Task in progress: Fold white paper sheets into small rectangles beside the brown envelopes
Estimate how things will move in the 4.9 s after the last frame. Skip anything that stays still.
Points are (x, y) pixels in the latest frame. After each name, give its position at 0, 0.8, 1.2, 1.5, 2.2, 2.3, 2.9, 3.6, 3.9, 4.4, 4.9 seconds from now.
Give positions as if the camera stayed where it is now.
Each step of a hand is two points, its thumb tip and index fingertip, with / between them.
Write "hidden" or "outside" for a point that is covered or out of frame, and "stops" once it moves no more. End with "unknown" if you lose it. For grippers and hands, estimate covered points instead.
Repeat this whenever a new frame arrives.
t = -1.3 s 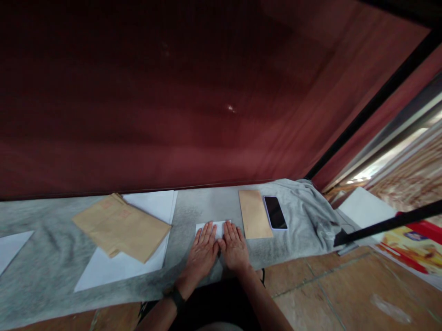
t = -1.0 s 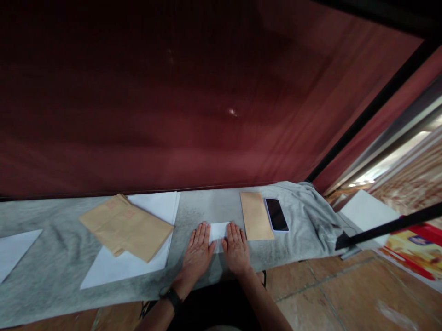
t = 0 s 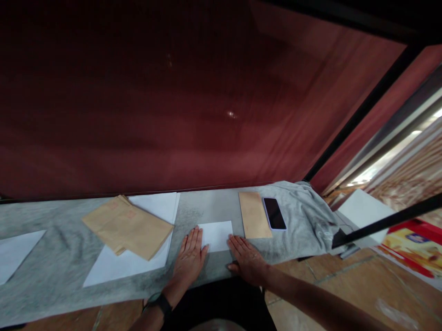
left hand: (205, 248)/(201, 232) (223, 256)/(227, 239) (221, 253)/(226, 235) (215, 245)/(219, 229) (210, 241)/(208, 226) (213, 243)/(213, 228) (208, 247)/(206, 230) (210, 254)/(206, 235) (206, 253)/(202, 235) (225, 250)/(226, 234) (221, 241)/(224, 228)
right hand: (229, 266)/(228, 243) (229, 261)/(229, 241) (223, 249)/(221, 234) (220, 246)/(222, 230) (221, 241)/(227, 225) (221, 240)/(226, 224) (218, 254)/(220, 238) (222, 257)/(225, 238) (222, 259)/(226, 240) stops

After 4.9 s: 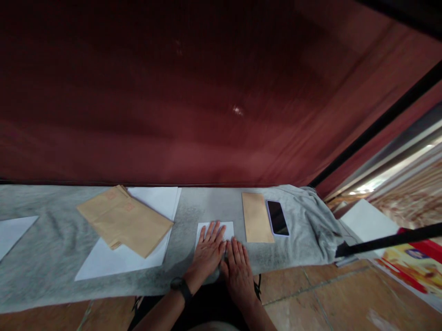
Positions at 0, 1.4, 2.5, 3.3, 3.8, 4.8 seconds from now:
brown envelope: (137, 225) (137, 225) (137, 225) (131, 224) (137, 229) (161, 246)
left hand: (221, 243)/(225, 229) (205, 243)/(201, 227) (206, 264)/(203, 242) (159, 252)/(160, 240) (161, 251)/(166, 247) (175, 263)/(184, 227)
right hand: (223, 262)/(227, 244) (220, 243)/(228, 227) (223, 258)/(229, 240) (214, 264)/(217, 246) (211, 262)/(207, 247) (200, 246)/(193, 240)

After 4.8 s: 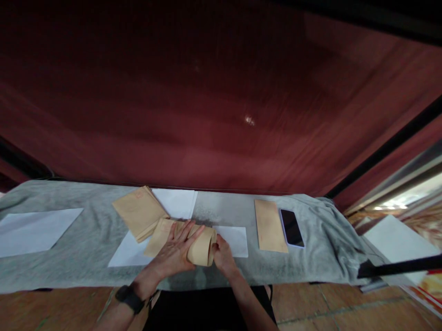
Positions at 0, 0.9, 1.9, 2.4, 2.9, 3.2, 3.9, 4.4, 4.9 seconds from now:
folded white paper sheet: (231, 241) (231, 241) (229, 239) (227, 241) (229, 240) (235, 230) (234, 239) (236, 244) (238, 244)
brown envelope: (180, 243) (183, 249) (167, 245) stops
left hand: (191, 261)/(201, 228) (197, 267)/(206, 234) (179, 257)/(181, 225) (189, 263)/(190, 232) (225, 267)/(226, 247) (234, 248)/(234, 230) (223, 239)/(221, 236) (192, 255)/(189, 225) (189, 262)/(191, 226)
right hand: (214, 247)/(208, 240) (205, 247)/(204, 244) (214, 248)/(214, 232) (234, 250)/(239, 235) (246, 241)/(243, 244) (241, 235)/(238, 238) (251, 240)/(250, 244) (253, 244)/(253, 235) unknown

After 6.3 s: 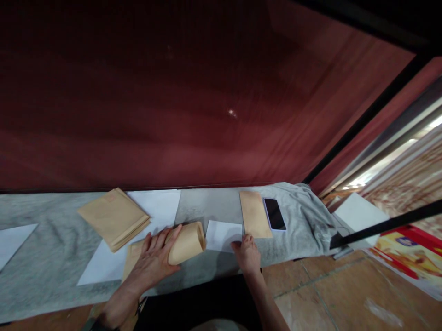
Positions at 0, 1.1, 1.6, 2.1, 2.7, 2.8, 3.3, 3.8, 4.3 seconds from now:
folded white paper sheet: (224, 236) (229, 245) (221, 245) (232, 234) (222, 233) (220, 237) (218, 235) (218, 237) (217, 233)
brown envelope: (164, 249) (169, 251) (164, 254) (167, 252) (168, 251) (168, 253) (170, 250) (181, 248) (187, 248)
left hand: (172, 263)/(179, 229) (192, 253)/(191, 227) (210, 234)/(206, 239) (200, 254)/(195, 223) (182, 264)/(186, 226) (182, 264)/(185, 226) (184, 262)/(187, 226) (191, 261)/(196, 225) (194, 262)/(200, 227)
right hand: (237, 245)/(241, 241) (246, 227)/(241, 227) (238, 235)/(235, 232) (244, 240)/(239, 239) (236, 232)/(233, 235) (235, 233)/(233, 238) (232, 233)/(234, 241) (220, 233)/(219, 246) (217, 241)/(214, 249)

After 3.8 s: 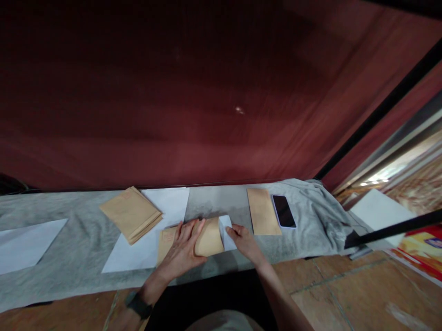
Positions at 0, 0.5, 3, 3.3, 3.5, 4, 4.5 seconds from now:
brown envelope: (191, 242) (196, 242) (214, 219) (210, 222) stops
left hand: (201, 255)/(204, 221) (203, 256)/(208, 223) (211, 234)/(207, 230) unknown

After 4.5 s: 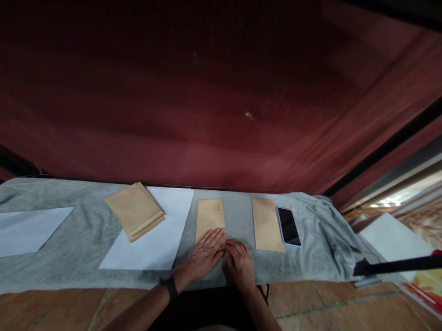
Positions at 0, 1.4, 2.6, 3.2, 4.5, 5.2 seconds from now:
brown envelope: (211, 227) (211, 227) (211, 227) (211, 227) (211, 227) (223, 227)
left hand: (221, 253)/(227, 238) (219, 240)/(223, 228) (201, 251)/(202, 238) (208, 255)/(217, 242) (202, 247)/(197, 232) (217, 246)/(213, 234)
right hand: (231, 255)/(223, 247) (226, 264)/(220, 253) (206, 272)/(207, 254) (207, 272)/(210, 252) (204, 266)/(213, 247) (224, 248)/(217, 250)

